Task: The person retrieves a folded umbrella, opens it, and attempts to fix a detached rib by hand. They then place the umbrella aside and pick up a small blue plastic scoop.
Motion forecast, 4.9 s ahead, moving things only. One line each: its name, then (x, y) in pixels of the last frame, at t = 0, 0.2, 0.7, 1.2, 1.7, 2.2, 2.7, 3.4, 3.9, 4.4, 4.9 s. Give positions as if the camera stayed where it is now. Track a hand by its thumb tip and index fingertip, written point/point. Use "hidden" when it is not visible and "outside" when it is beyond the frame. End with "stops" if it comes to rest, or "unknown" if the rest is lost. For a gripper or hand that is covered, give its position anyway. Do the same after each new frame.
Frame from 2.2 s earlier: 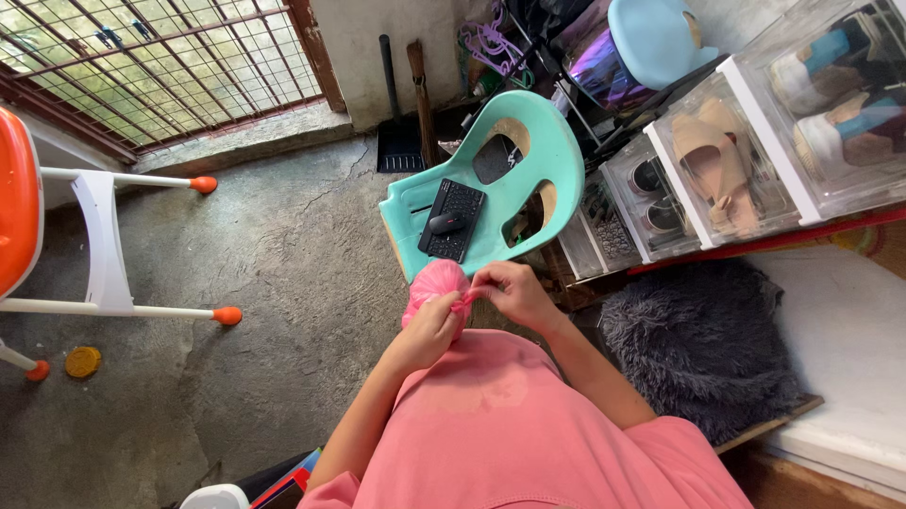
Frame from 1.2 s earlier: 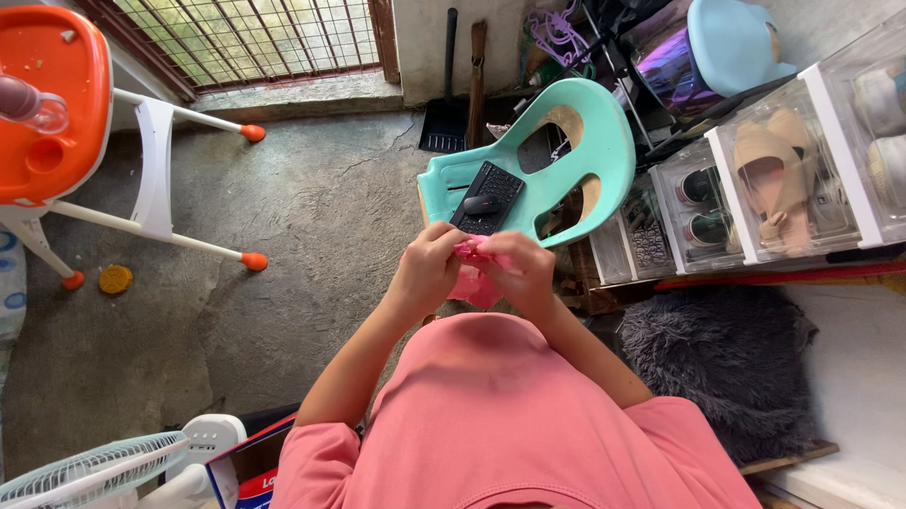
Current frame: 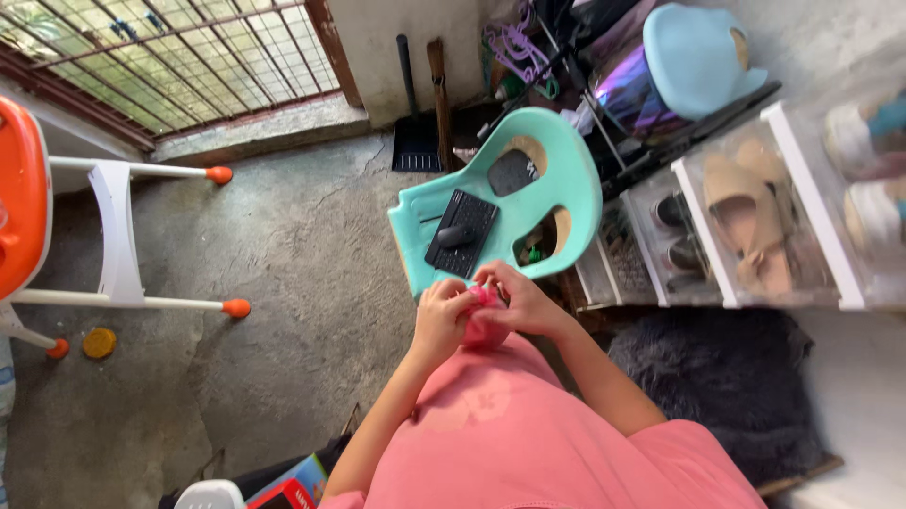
pink plastic bag: (484, 320) (494, 246) (512, 129) (526, 123) (523, 124) (535, 72) (594, 3) (584, 22) (577, 39) stops
black and pink folding umbrella: (592, 24) (592, 24) (586, 29) (594, 37) outside outside (307, 124) (390, 156) (373, 102) (383, 139) (427, 211)
left hand: (472, 309)/(478, 298) (498, 231)/(514, 217) (546, 64)/(546, 49) (564, 48)/(561, 50) outside (389, 45)/(393, 44) (325, 185)/(330, 178) (356, 179)/(364, 165) (317, 88)/(359, 117) (349, 133)/outside (375, 197)/(362, 126)
right hand: (479, 317)/(480, 289) (492, 247)/(486, 231) (530, 144)/(520, 129) (536, 142)/(527, 126) (539, 139)/(527, 126) (542, 64)/(540, 64) outside (551, 41)/(563, 28) (411, 129)/(391, 82) (374, 32)/(367, 18) (371, 145)/(356, 140)

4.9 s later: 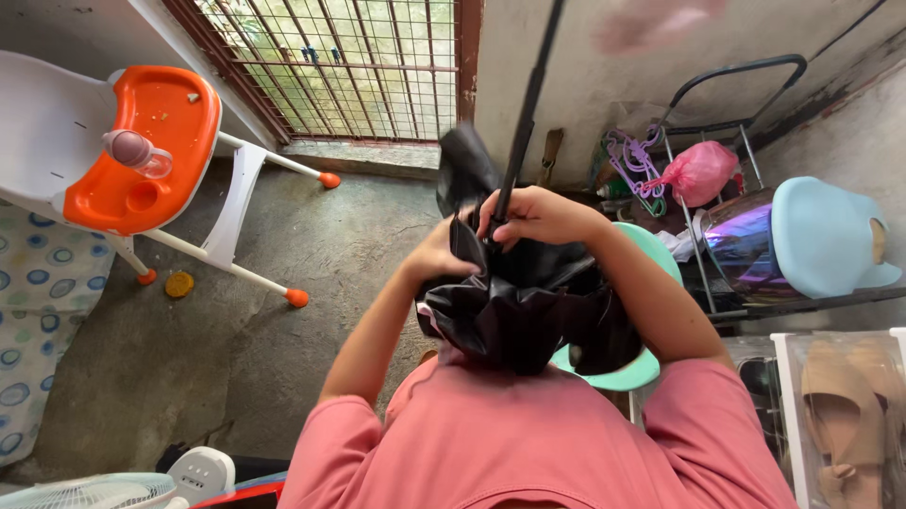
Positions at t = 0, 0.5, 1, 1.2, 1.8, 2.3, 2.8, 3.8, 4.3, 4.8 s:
black and pink folding umbrella: (510, 290) (515, 305) (513, 295) (490, 274) (472, 259) (452, 261) (458, 246) (490, 298) (490, 307) (477, 312)
left hand: (479, 275)/(486, 207) (482, 302)/(484, 275) (489, 301)/(482, 264) (474, 284)/(456, 245) (441, 273)/(428, 247) (464, 270)/(465, 250) (401, 244)/(395, 222) (454, 288)/(458, 244) (453, 289)/(449, 263) (438, 295)/(428, 270)
right hand: (496, 235)/(484, 226) (512, 251)/(486, 237) (487, 221)/(492, 208) (488, 197)/(488, 193) (449, 195)/(456, 195) (436, 153)/(425, 148) (492, 109)/(476, 108) (471, 197)/(466, 195) (480, 214)/(483, 190) (476, 241)/(473, 211)

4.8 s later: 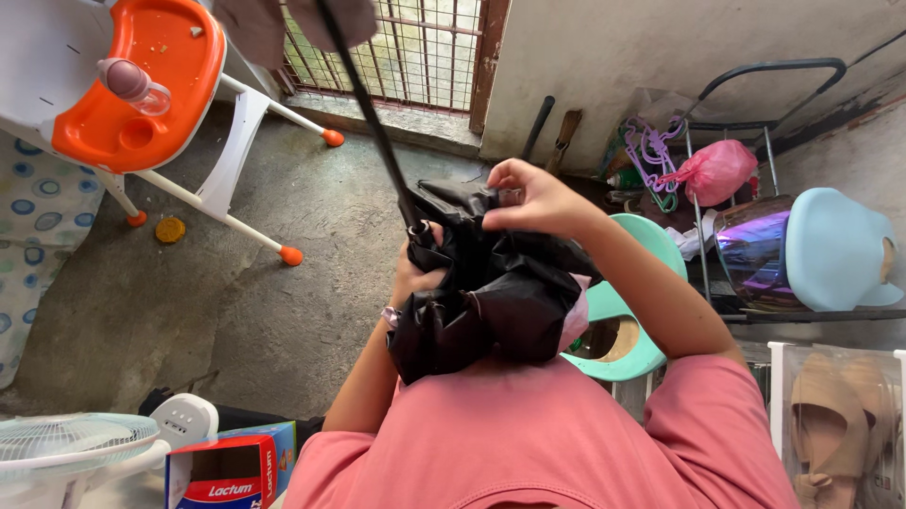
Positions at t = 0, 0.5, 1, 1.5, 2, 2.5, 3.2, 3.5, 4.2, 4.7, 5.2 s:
black and pink folding umbrella: (484, 290) (486, 287) (481, 288) (479, 299) (469, 302) (470, 296) (481, 304) (487, 302) (507, 297) (516, 297) (510, 285)
left hand: (445, 269)/(437, 242) (440, 284)/(451, 230) (449, 270)/(426, 233) (461, 277)/(461, 233) (333, 240)/(466, 217) (462, 279)/(451, 215) (485, 281)/(487, 218) (502, 266)/(495, 225) (509, 260)/(521, 234) (512, 264)/(520, 256) (504, 251)/(518, 237)
right hand: (492, 217)/(492, 185) (530, 189)/(528, 150) (505, 251)/(504, 204) (509, 250)/(517, 226) (490, 244)/(506, 188) (478, 271)/(483, 182) (494, 229)/(511, 165) (512, 221)/(508, 162) (524, 195)/(506, 159) (516, 31)/(513, 5) (444, 112)/(424, 86)

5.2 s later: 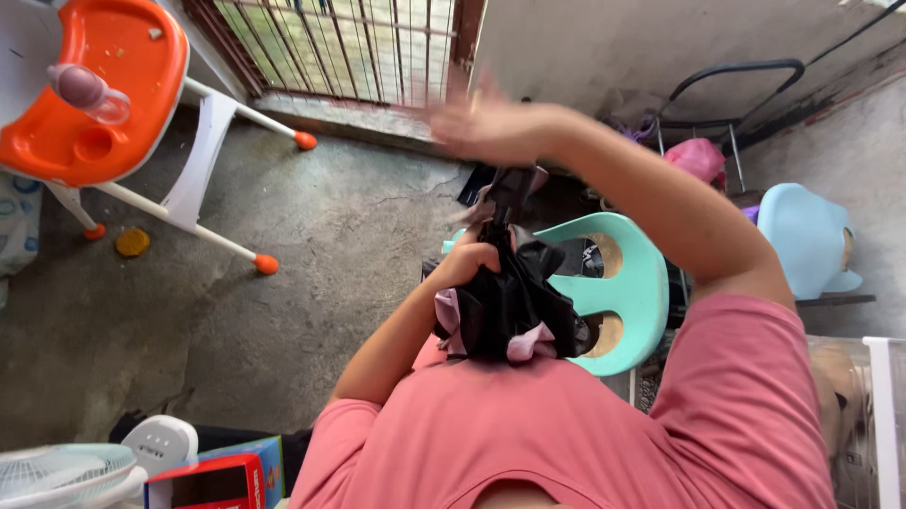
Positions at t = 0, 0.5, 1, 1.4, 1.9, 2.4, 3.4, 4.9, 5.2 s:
black and pink folding umbrella: (505, 297) (507, 299) (505, 301) (505, 303) (507, 308) (510, 310) (501, 312) (434, 245) (428, 244)
left hand: (496, 262)/(509, 247) (497, 266)/(516, 236) (491, 261)/(504, 228) (513, 241)/(504, 244) (511, 242)/(500, 245) (509, 245)/(501, 235) (516, 271)/(480, 214) (398, 258)/(395, 281) (392, 246)/(412, 260)
right hand: (437, 130)/(414, 103) (439, 195)/(404, 161) (430, 190)/(412, 160) (440, 175)/(433, 175) (444, 193)/(447, 212) (439, 221)/(484, 219) (437, 220)/(438, 211) (456, 220)/(451, 206) (457, 229)/(452, 212)

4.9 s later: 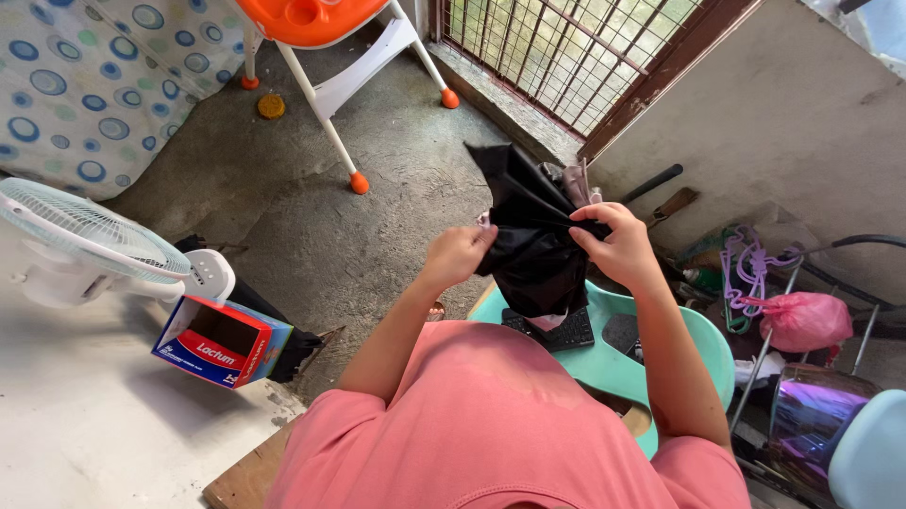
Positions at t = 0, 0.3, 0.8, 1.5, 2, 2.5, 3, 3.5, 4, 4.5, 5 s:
black and pink folding umbrella: (535, 240) (532, 236) (547, 244) (537, 234) (536, 243) (539, 240) (559, 260) (556, 261) (555, 282) (574, 286) (574, 221)
left hand: (494, 233)/(478, 253) (497, 220)/(505, 243) (493, 211)/(508, 210) (529, 226)/(532, 224) (513, 183)/(518, 180) (492, 178)/(502, 178) (512, 189)/(506, 190) (535, 266)/(545, 256) (529, 306)/(537, 278) (518, 280)/(519, 267) (572, 310)/(583, 266)
right hand: (573, 230)/(575, 215) (571, 238)/(575, 221) (600, 241)/(601, 233) (587, 227)/(589, 218) (587, 229)/(582, 227) (588, 239)/(592, 236) (598, 255)/(608, 251) (588, 251)/(601, 246) (596, 268)/(605, 263) (617, 268)/(626, 266) (623, 228)/(621, 233)

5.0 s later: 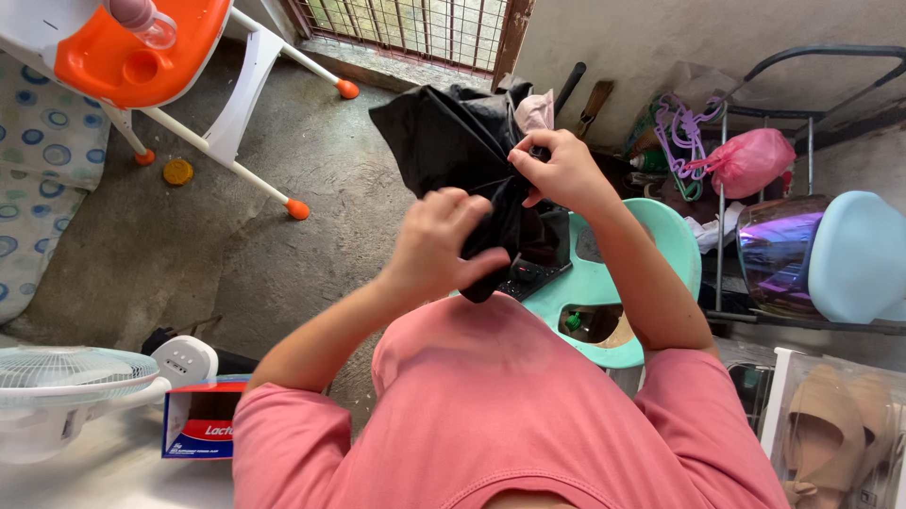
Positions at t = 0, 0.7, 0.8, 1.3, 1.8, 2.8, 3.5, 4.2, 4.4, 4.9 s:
black and pink folding umbrella: (460, 170) (466, 173) (467, 167) (456, 143) (422, 176) outside outside outside outside outside
left hand: (492, 256)/(482, 211) (448, 217)/(423, 186) (449, 235)/(435, 202) (466, 211)/(491, 221) (411, 183)/(423, 186) (387, 86)/(423, 82) (376, 21)/(396, 30) (357, 27)/(388, 19) outside/(402, 12) outside
right hand: (512, 156)/(515, 161) (518, 162)/(523, 159) (527, 152)/(529, 151) (481, 205)/(491, 191) (472, 251)/(479, 202) (446, 227)/(442, 215) (438, 217)/(438, 208) (460, 233)/(452, 227) (445, 215)/(440, 216) (426, 235)/(429, 244)

